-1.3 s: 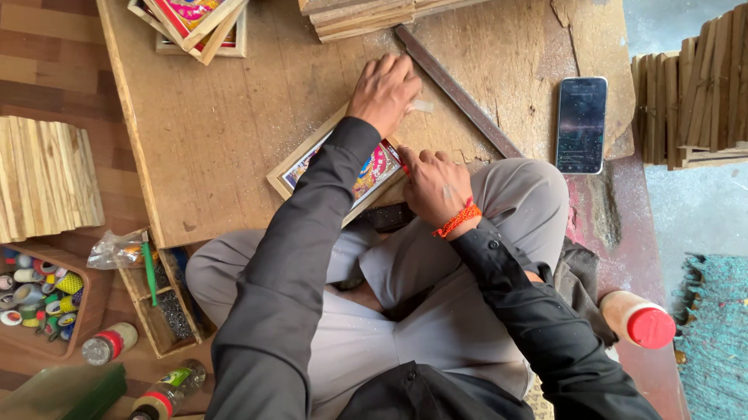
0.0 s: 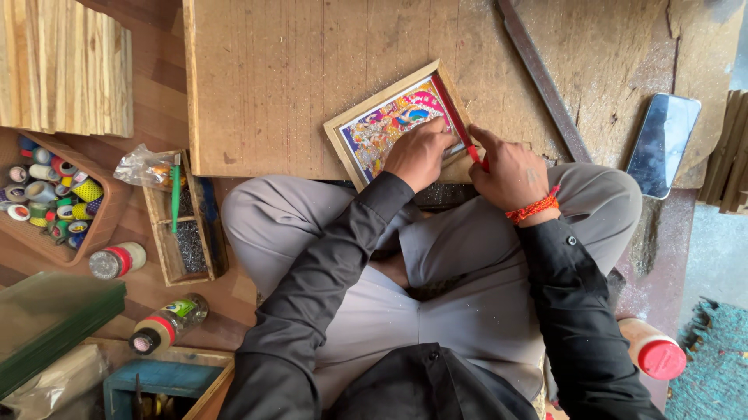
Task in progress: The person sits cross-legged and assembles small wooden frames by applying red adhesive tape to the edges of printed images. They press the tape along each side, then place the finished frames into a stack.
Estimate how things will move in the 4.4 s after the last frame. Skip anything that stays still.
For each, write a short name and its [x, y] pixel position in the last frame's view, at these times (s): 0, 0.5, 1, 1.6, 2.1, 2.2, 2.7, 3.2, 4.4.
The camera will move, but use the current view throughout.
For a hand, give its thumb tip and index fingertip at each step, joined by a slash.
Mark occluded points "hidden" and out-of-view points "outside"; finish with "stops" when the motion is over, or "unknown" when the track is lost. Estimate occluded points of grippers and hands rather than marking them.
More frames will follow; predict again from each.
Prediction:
small wooden frame with colorful deity print: [397, 131] [411, 139] [396, 148] [385, 118] [402, 136] [402, 136] [402, 136] [403, 136] [389, 123]
red adhesive tape roll: [479, 162] [473, 168] [522, 136] [514, 133] [470, 145] [470, 144] [471, 200] hidden [458, 158]
left hand: [439, 147]/[455, 141] [438, 149]/[444, 139] [444, 108]/[452, 96] [335, 117]/[320, 115] [469, 169]/[466, 151] [469, 163]/[466, 144] [454, 101]/[444, 100] [457, 97]/[449, 100] [416, 86]/[423, 76]
right hand: [478, 168]/[472, 127] [474, 172]/[481, 124] [516, 130]/[552, 93] [512, 131]/[545, 90] [467, 146]/[501, 91] [465, 148]/[502, 93] [461, 191]/[475, 197] [460, 195]/[458, 174] [456, 169]/[457, 134]

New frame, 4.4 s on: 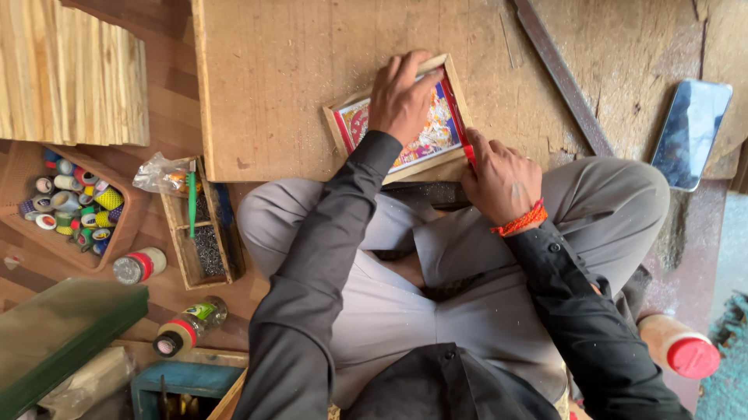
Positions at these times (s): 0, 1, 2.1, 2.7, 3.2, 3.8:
small wooden frame with colorful deity print: [400, 121] [399, 123] [397, 123] [395, 120] [396, 119] outside
red adhesive tape roll: [471, 155] [469, 152] [474, 164] [480, 167] [477, 175] [480, 151]
left hand: [426, 82]/[434, 72] [435, 127]/[457, 130] [479, 58]/[479, 51] [447, 142]/[443, 139] [456, 111]/[455, 96] [354, 42]/[351, 22]
right hand: [470, 166]/[469, 130] [472, 169]/[468, 129] [471, 170]/[468, 125] [474, 168]/[467, 126] [477, 175]/[470, 126] [478, 149]/[496, 96]

